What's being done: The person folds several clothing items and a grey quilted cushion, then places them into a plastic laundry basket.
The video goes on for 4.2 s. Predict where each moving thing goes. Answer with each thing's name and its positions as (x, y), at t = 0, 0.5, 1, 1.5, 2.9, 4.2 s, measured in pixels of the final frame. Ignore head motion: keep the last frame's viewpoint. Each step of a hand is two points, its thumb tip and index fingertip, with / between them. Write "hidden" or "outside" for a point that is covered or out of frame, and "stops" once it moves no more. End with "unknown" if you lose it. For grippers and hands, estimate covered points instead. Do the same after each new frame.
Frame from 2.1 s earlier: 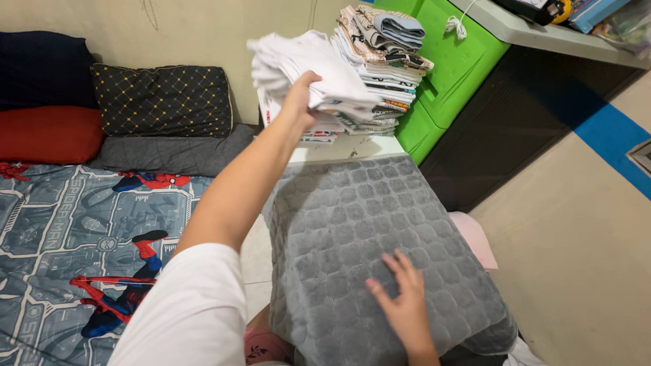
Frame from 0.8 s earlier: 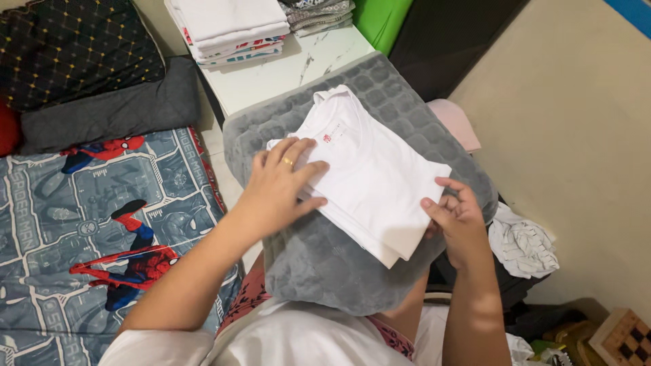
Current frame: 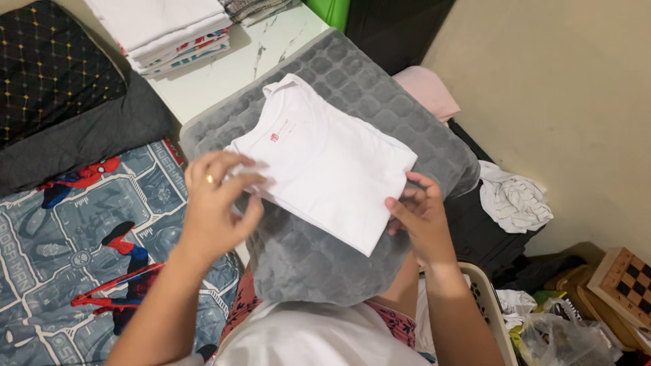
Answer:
small stack of folded white tank tops: (325, 165) (348, 161) (335, 167) (331, 166) (346, 153) (337, 159)
left hand: (257, 200)/(260, 185) (360, 240)/(384, 231) (286, 187)/(281, 158) (277, 176)/(260, 139) (331, 233)/(332, 211) (322, 181)/(337, 173)
right hand: (389, 202)/(409, 174) (408, 167)/(411, 132) (400, 199)/(423, 170) (399, 197)/(425, 173) (401, 207)/(415, 186) (376, 190)/(387, 158)

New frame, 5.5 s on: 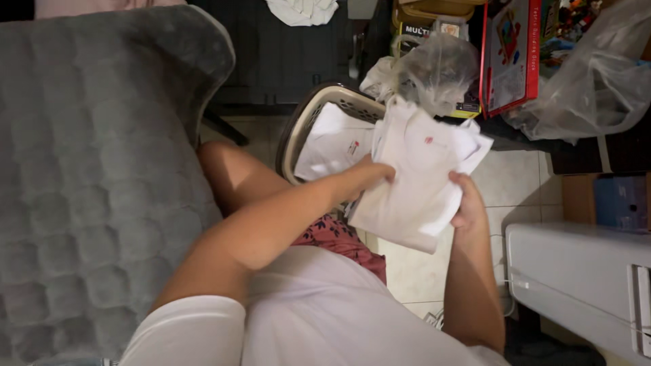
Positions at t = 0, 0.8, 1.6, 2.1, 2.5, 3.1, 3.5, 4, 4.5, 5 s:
small stack of folded white tank tops: (419, 175) (389, 168) (350, 196) stops
thick stack of folded white shirts: hidden hidden hidden hidden hidden hidden hidden hidden outside (376, 69)
left hand: (390, 176)/(393, 158) (343, 171)/(344, 143) outside outside outside outside outside outside outside (223, 66)/(272, 63)
right hand: (451, 173)/(438, 163) (365, 215)/(379, 164) (276, 161)/(297, 117) (2, 310)/outside (16, 302)/outside (22, 287)/outside outside outside outside (470, 67)/(451, 26)

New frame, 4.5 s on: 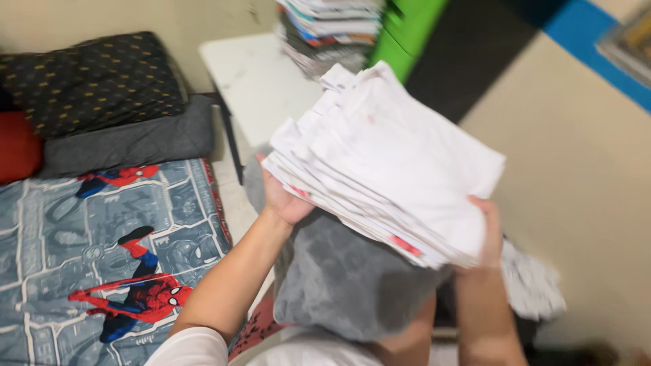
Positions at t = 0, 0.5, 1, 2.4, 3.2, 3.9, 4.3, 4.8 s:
thick stack of folded white shirts: (384, 168) outside outside outside outside outside (489, 364) hidden
left hand: (256, 151)/(314, 134) (621, 342)/outside outside outside outside outside (499, 177)/(503, 150) (350, 83)/(344, 58)
right hand: (477, 203)/(449, 187) outside outside outside outside outside (479, 261)/(530, 241) (390, 208)/(398, 179)

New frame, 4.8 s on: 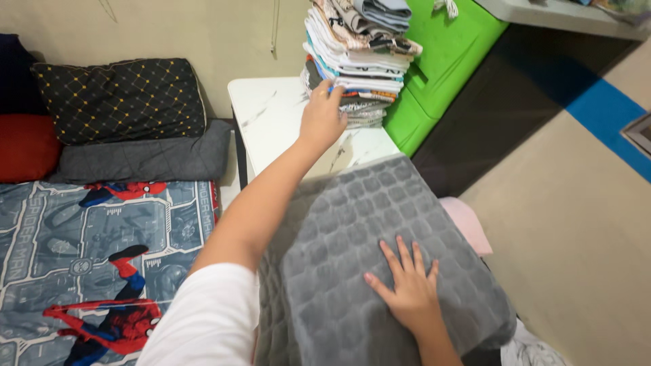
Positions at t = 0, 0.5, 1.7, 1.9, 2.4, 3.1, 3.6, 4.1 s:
folded clothes stack with striped top: (361, 30) (361, 30) (337, 47) (343, 62) (331, 85) (314, 85) (323, 88) (371, 122)
folded shirt stack with turquoise top: (358, 83) (358, 83) (335, 114) (337, 136) (317, 159) (308, 163) (262, 134) (262, 134)
folded clothes stack with floral top: (361, 114) (349, 105) (337, 147) (334, 164) (328, 190) (332, 196) (294, 181) (294, 181)
grey quilted cushion: (387, 264) (387, 264) (387, 264) (378, 253) (371, 286) stops
left hand: (343, 120)/(339, 93) (347, 115)/(317, 95) (308, 158)/(290, 134) (302, 179)/(291, 152) (297, 204)/(288, 179) (295, 203)/(284, 188) (313, 127)/(339, 113) (285, 121)/(335, 95)
right hand: (368, 279)/(384, 243) (363, 269)/(379, 231) (358, 260)/(373, 225) (359, 262)/(375, 229) (359, 174)/(366, 119) (355, 151)/(329, 76) (368, 137)/(349, 56) (386, 196)/(370, 148)

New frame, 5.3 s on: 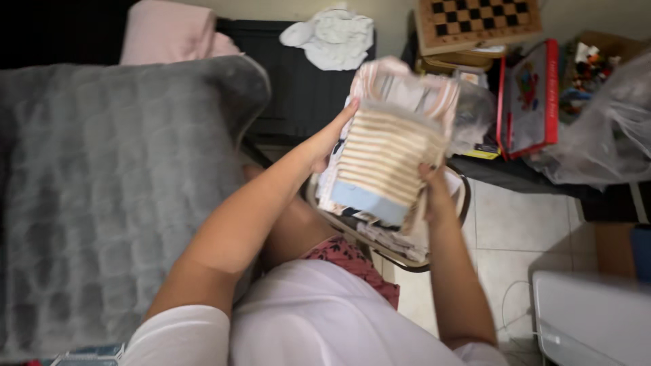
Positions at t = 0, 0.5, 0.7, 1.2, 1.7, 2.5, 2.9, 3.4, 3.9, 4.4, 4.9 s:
folded clothes stack with striped top: (387, 153) (370, 187) (368, 183) (363, 188) (347, 168) stops
folded shirt stack with turquoise top: hidden hidden hidden hidden hidden hidden hidden outside outside outside (435, 167)
left hand: (354, 100)/(378, 123) (366, 186)/(343, 165) (353, 180)/(340, 161) (328, 140)/(327, 103) outside outside outside outside outside outside (384, 189)/(400, 185)
right hand: (422, 167)/(428, 145) (386, 186)/(411, 175) (354, 198)/(373, 156) (337, 208)/(353, 164) (264, 162)/(273, 129) outside outside outside outside (226, 64)/(193, 57) (471, 113)/(449, 104)

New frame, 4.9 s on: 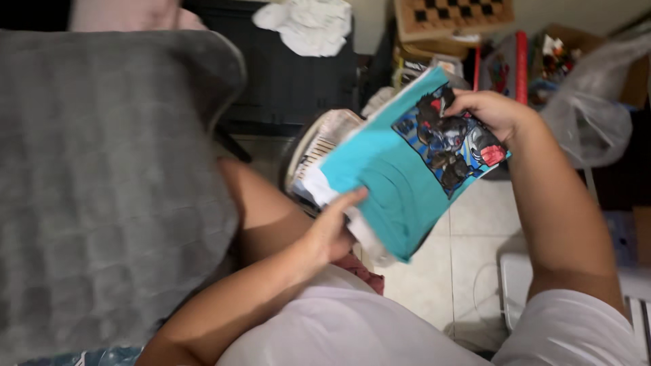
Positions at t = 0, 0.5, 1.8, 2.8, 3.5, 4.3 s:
folded shirt stack with turquoise top: (412, 168) (419, 191) (396, 224) stops
folded clothes stack with floral top: outside outside outside outside outside (416, 152)
left hand: (362, 192)/(379, 187) (398, 227)/(392, 228) outside outside outside (407, 207)/(390, 183)
right hand: (447, 113)/(426, 104) (428, 153)/(422, 138) (214, 140)/(200, 106) (69, 323)/(0, 287) (134, 144)/(30, 118) (452, 176)/(439, 166)

